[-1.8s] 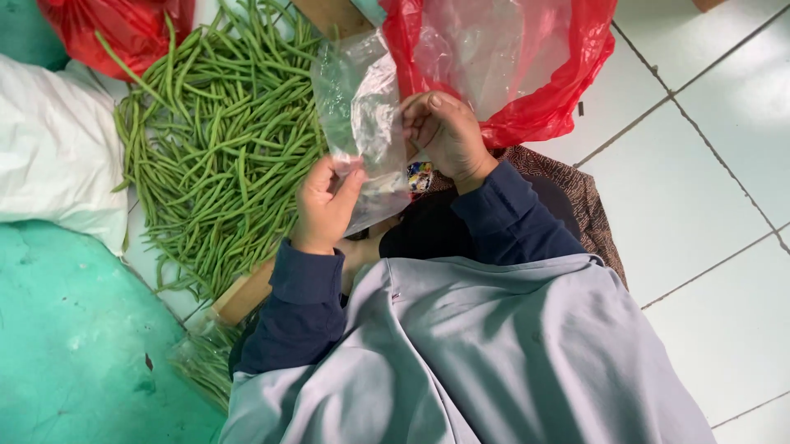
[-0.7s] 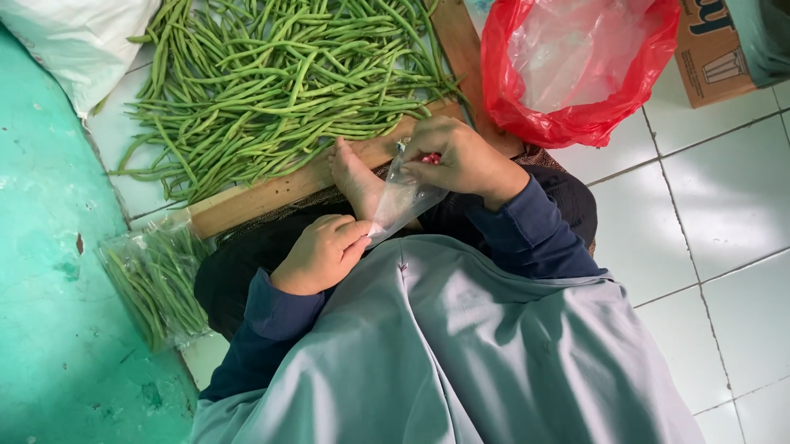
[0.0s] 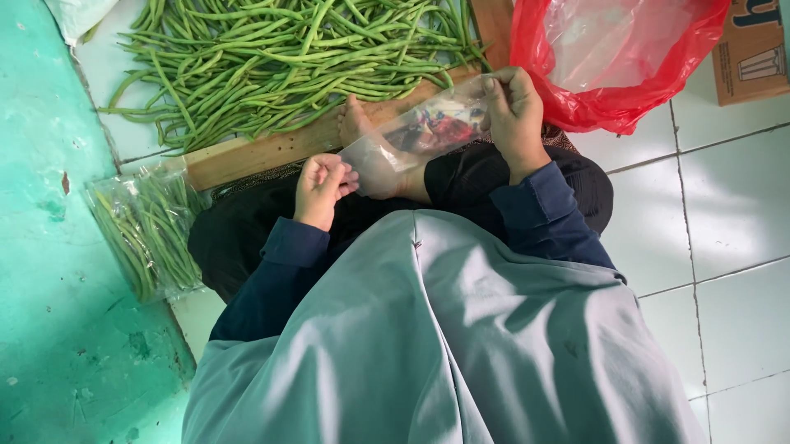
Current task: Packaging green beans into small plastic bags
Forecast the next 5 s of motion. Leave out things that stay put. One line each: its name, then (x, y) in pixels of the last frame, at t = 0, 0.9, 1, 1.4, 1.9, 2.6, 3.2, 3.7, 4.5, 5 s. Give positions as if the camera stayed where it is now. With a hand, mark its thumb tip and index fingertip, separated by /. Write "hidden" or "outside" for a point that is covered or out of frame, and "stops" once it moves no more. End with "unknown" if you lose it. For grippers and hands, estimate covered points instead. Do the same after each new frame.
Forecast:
small clear plastic bag: (420, 133) (387, 139) (381, 139) (363, 152) (360, 138) (355, 135) (370, 163) (331, 154) (324, 150) (326, 144)
left hand: (341, 166)/(337, 164) (333, 148)/(332, 145) (326, 146)/(324, 146) (316, 161)/(315, 171) (296, 150)/(294, 154) (282, 149)/(288, 158) (279, 139)/(291, 147) (261, 146)/(239, 137) (360, 191)/(357, 183) (351, 183)/(356, 178)
right hand: (487, 79)/(489, 87) (455, 106)/(453, 115) (456, 108)/(453, 116) (424, 129)/(422, 136) (436, 120)/(427, 127) (445, 120)/(432, 111) (457, 151)/(441, 135) (389, 167)/(388, 153) (355, 209)/(356, 176) (360, 208)/(360, 174)

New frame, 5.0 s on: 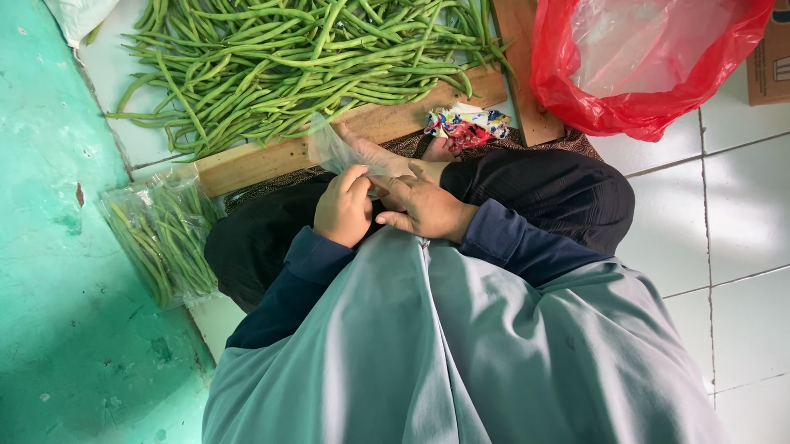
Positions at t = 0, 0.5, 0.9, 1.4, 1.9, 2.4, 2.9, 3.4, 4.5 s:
small clear plastic bag: (339, 153) (357, 151) (360, 139) (365, 166) (353, 168) (359, 195) (362, 208) (346, 175) (302, 177)
green bean: hidden hidden hidden (466, 41) (574, 119) (464, 265) (360, 210) hidden hidden
left hand: (365, 190)/(370, 186) (341, 148)/(355, 136) (338, 142)/(357, 124) (343, 164)/(367, 141) (318, 165)/(343, 131) (324, 186)/(353, 152) (335, 195)/(370, 175) (310, 174)/(338, 151) (263, 170)/(272, 142)
right hand: (375, 221)/(375, 184) (440, 79)/(443, 67) (477, 49)/(490, 41) (508, 53)/(510, 46) (714, 189)/(719, 183) (564, 304)/(572, 295) (418, 209)/(420, 188) (477, 77)/(480, 72) (463, 85)/(462, 71)

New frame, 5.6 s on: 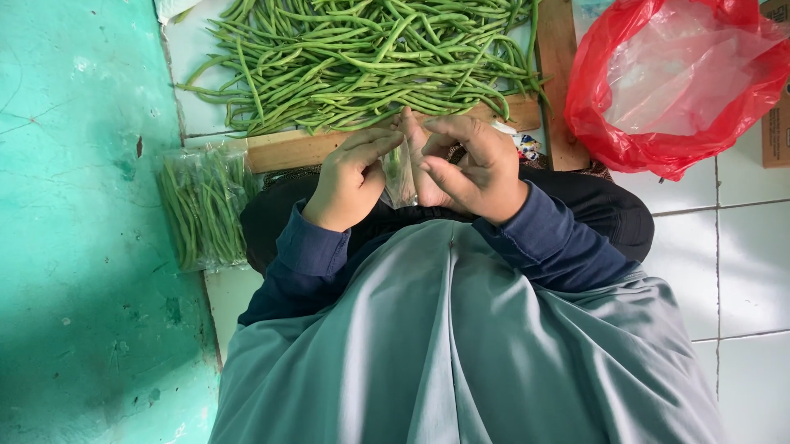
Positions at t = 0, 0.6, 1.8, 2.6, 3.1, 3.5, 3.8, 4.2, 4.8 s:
small clear plastic bag: (397, 173) (394, 172) (387, 175) (377, 164) (372, 159) (367, 134) (372, 88) (390, 90) (412, 147)
green bean: hidden hidden hidden hidden hidden hidden hidden (494, 65) (514, 136)
left hand: (376, 154)/(404, 131) (374, 157)/(399, 133) (361, 162)/(387, 136) (348, 152)/(371, 125) (340, 152)/(360, 128) (339, 129)/(357, 104) (342, 88)/(359, 57) (367, 82)/(387, 53) (391, 138)/(423, 104)
right hand: (423, 159)/(431, 122) (482, 156)/(487, 153) (472, 158)/(476, 154) (473, 160)/(477, 156) (492, 132)/(492, 127) (499, 105)/(502, 98) (494, 106)/(498, 102) (517, 70)/(520, 58) (644, 184)/(641, 165)

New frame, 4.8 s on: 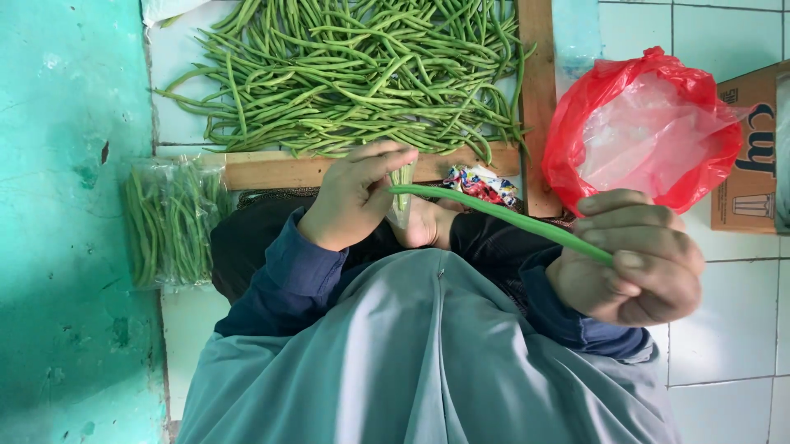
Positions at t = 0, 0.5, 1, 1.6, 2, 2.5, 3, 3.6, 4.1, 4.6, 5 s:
small clear plastic bag: (400, 195) (383, 211) (391, 210) (340, 161) (337, 166) (337, 178) (353, 209) (349, 234) (342, 203) (329, 191) (319, 179)
green bean: (506, 215) (472, 226) (393, 204) hidden hidden hidden hidden hidden hidden hidden hidden
green bean: hidden hidden hidden hidden hidden (458, 119) (457, 216) (331, 237) (337, 189) hidden hidden
left hand: (379, 184)/(414, 156) (367, 193)/(399, 173) (376, 184)/(403, 172) (317, 154)/(339, 127) (316, 160)/(336, 131) (317, 170)/(337, 141) (334, 194)/(359, 170) (338, 208)/(366, 188) (322, 187)/(347, 166) (311, 183)/(333, 157) (300, 174)/(319, 144)
right hand: (626, 284)/(621, 260) (563, 273)/(559, 259) (426, 175)/(437, 136) (470, 117)/(473, 113) (464, 127)/(469, 126) (493, 130)/(500, 127) (560, 309)/(570, 284) (331, 228)/(330, 225) (446, 111)/(445, 104) (452, 121)/(454, 124) (444, 130)/(452, 130)

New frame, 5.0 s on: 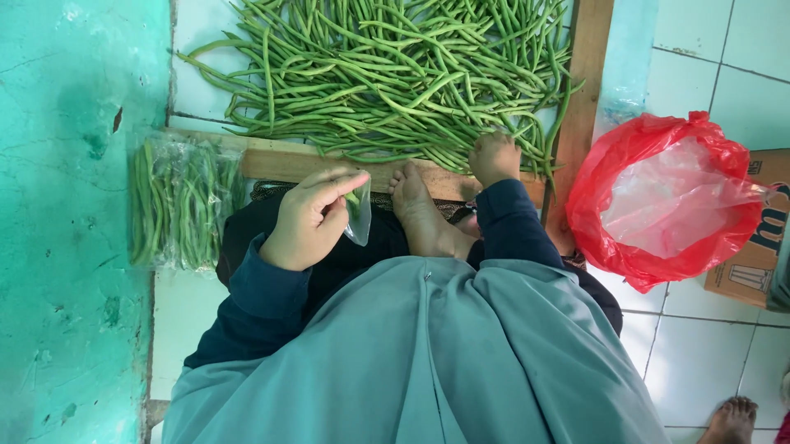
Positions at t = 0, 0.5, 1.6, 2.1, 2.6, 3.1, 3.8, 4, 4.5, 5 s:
small clear plastic bag: (358, 210) (376, 222) (397, 258) (399, 256) (468, 231) (489, 195) (477, 188) (461, 203) (413, 237) (428, 231)
green bean: hidden (506, 157) (393, 275) (395, 253) hidden hidden hidden hidden hidden hidden
left hand: (338, 199)/(366, 174) (357, 207)/(385, 185) (378, 237)/(416, 227) (383, 237)/(416, 226) (442, 216)/(479, 204) (465, 182)/(495, 168) (442, 187)/(471, 167) (424, 198)/(452, 177) (370, 233)/(397, 214) (385, 224)/(412, 206)
right hand: (474, 151)/(481, 152) (541, 180)/(547, 179) (403, 275)/(412, 269) (461, 223)/(468, 219) (495, 200)/(495, 196) (519, 178)/(521, 175) (533, 168)/(540, 166) (522, 178)/(533, 172) (509, 183)/(507, 190) (554, 179)/(555, 180)

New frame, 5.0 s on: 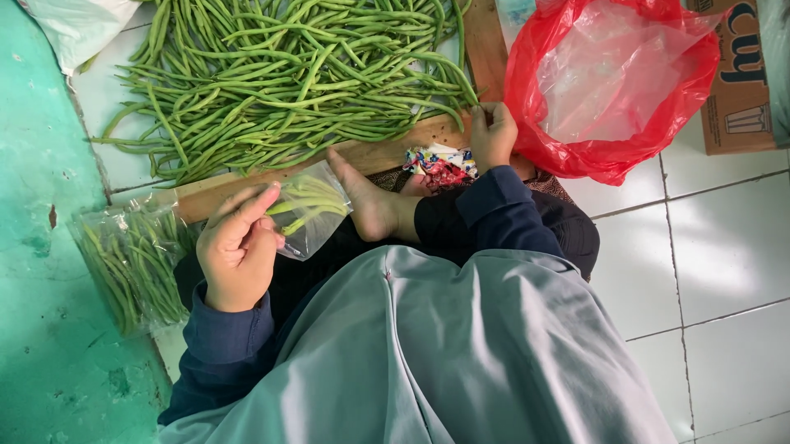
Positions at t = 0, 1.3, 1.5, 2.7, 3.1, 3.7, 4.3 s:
small clear plastic bag: (309, 210) (286, 217) (303, 208) (343, 269) (361, 270) (368, 271) (367, 273)
green bean: hidden (427, 117) (458, 116) (335, 262) (354, 263) stops
left hand: (263, 218)/(272, 191) (262, 220)/(265, 193) (275, 211)/(280, 180) (327, 245)/(351, 227) (346, 247)/(370, 238) (355, 246)/(376, 244) (347, 249)/(370, 240)
right hand: (477, 108)/(479, 109) (463, 115)/(462, 115) (513, 123)/(515, 124) (343, 263)/(346, 253) (362, 258)/(366, 254) (360, 257)/(369, 252) (365, 264)/(369, 256)

